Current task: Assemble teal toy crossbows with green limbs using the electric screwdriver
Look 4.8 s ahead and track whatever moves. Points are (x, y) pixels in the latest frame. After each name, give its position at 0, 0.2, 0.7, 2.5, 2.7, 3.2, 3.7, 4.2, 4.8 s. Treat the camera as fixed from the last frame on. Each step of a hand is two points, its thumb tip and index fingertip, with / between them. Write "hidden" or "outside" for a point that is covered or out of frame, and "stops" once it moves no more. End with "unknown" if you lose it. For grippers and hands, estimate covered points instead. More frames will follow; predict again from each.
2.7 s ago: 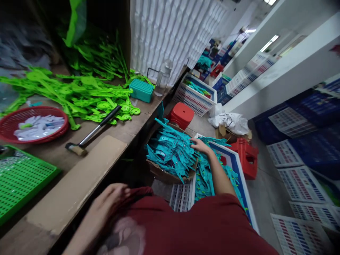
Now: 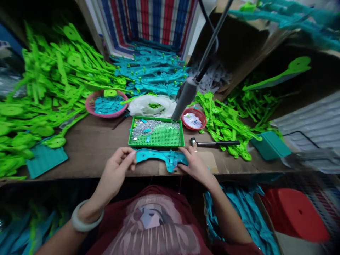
green limb half with round hub: hidden hidden hidden outside (75, 122) (127, 146) (137, 143) (142, 143) (141, 146)
left hand: (137, 152)/(136, 154) (142, 150)/(143, 152) (112, 180)/(111, 182) outside (76, 141)/(83, 137) (130, 168)/(134, 171) (137, 164)/(132, 144) (140, 161)/(142, 149) (138, 155)/(141, 153)
right hand: (182, 164)/(179, 150) (171, 160)/(168, 149) (158, 159)/(155, 150) (170, 139)/(170, 142) (138, 152)/(140, 154) (133, 172)/(132, 173) (138, 155)/(136, 162) (139, 151)/(144, 157) (138, 154)/(141, 159)

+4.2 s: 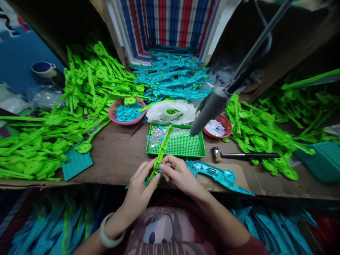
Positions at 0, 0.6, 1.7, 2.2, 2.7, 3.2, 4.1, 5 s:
green limb half with round hub: (161, 154) (159, 157) (147, 145) (154, 153) (161, 163) (161, 157) (165, 172) (156, 193)
left hand: (158, 174)/(160, 160) (156, 167)/(159, 164) (145, 160)/(149, 151) (152, 166)/(156, 155) (163, 165)/(168, 158) (162, 168)/(163, 158) (166, 174)/(172, 175) (160, 193)/(160, 209)
right hand: (158, 165)/(162, 170) (156, 166)/(160, 171) (169, 178)/(158, 165) (170, 172)/(163, 167) (166, 156)/(169, 161) (167, 161)/(160, 161) (171, 168)/(168, 167) (165, 191)/(163, 180)

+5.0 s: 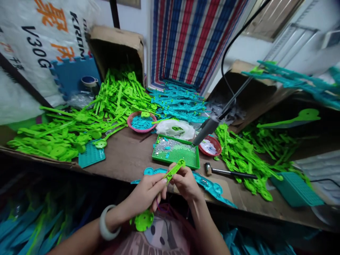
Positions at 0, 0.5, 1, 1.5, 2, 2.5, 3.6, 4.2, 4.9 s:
green limb half with round hub: (165, 180) (166, 163) (120, 155) (151, 155) (150, 158) (153, 153) stops
left hand: (168, 180)/(165, 194) (165, 176)/(165, 174) (133, 156)/(134, 164) (157, 165)/(154, 168) (155, 166)/(150, 171) (156, 176)/(155, 164) (157, 177)/(154, 169) (158, 177)/(156, 170) (160, 175)/(155, 172)
right hand: (173, 177)/(170, 173) (169, 161)/(170, 163) unknown

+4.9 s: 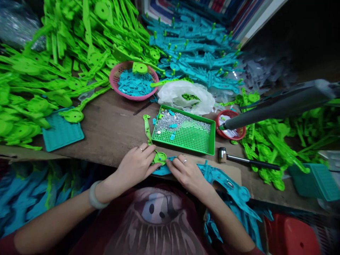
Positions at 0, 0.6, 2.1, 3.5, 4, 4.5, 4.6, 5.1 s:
left hand: (160, 163)/(155, 157) (162, 166)/(163, 157) (168, 162)/(169, 162) (177, 170)/(181, 167) (186, 172)/(185, 168) (179, 163)/(186, 158) (176, 162)/(185, 156) (180, 161)/(184, 160)
right hand: (172, 168)/(166, 163) (168, 159)/(165, 159) (187, 162)/(183, 160) (282, 102)/(277, 103) unknown

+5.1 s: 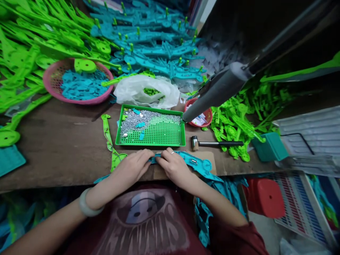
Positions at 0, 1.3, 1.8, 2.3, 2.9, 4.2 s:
translucent grey plastic blade: hidden hidden hidden (176, 175) (98, 148) (104, 160)
left hand: (150, 160)/(155, 159) (148, 160)/(155, 160) (146, 166)/(156, 159) (155, 181)/(156, 162) (106, 152)/(105, 155) outside
right hand: (160, 162)/(157, 161) (201, 116)/(195, 116) unknown

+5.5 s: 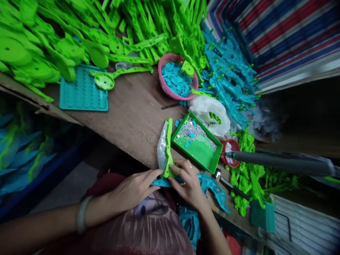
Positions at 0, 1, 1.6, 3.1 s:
grey electric screwdriver: (282, 163) (282, 163) (282, 163) (276, 155)
left hand: (158, 184)/(163, 173) (159, 189)/(167, 174) (159, 189)/(169, 174) (205, 146)/(212, 139)
right hand: (171, 178)/(168, 167) (187, 148)/(182, 158) (193, 138)/(190, 140) (256, 155)/(251, 142)

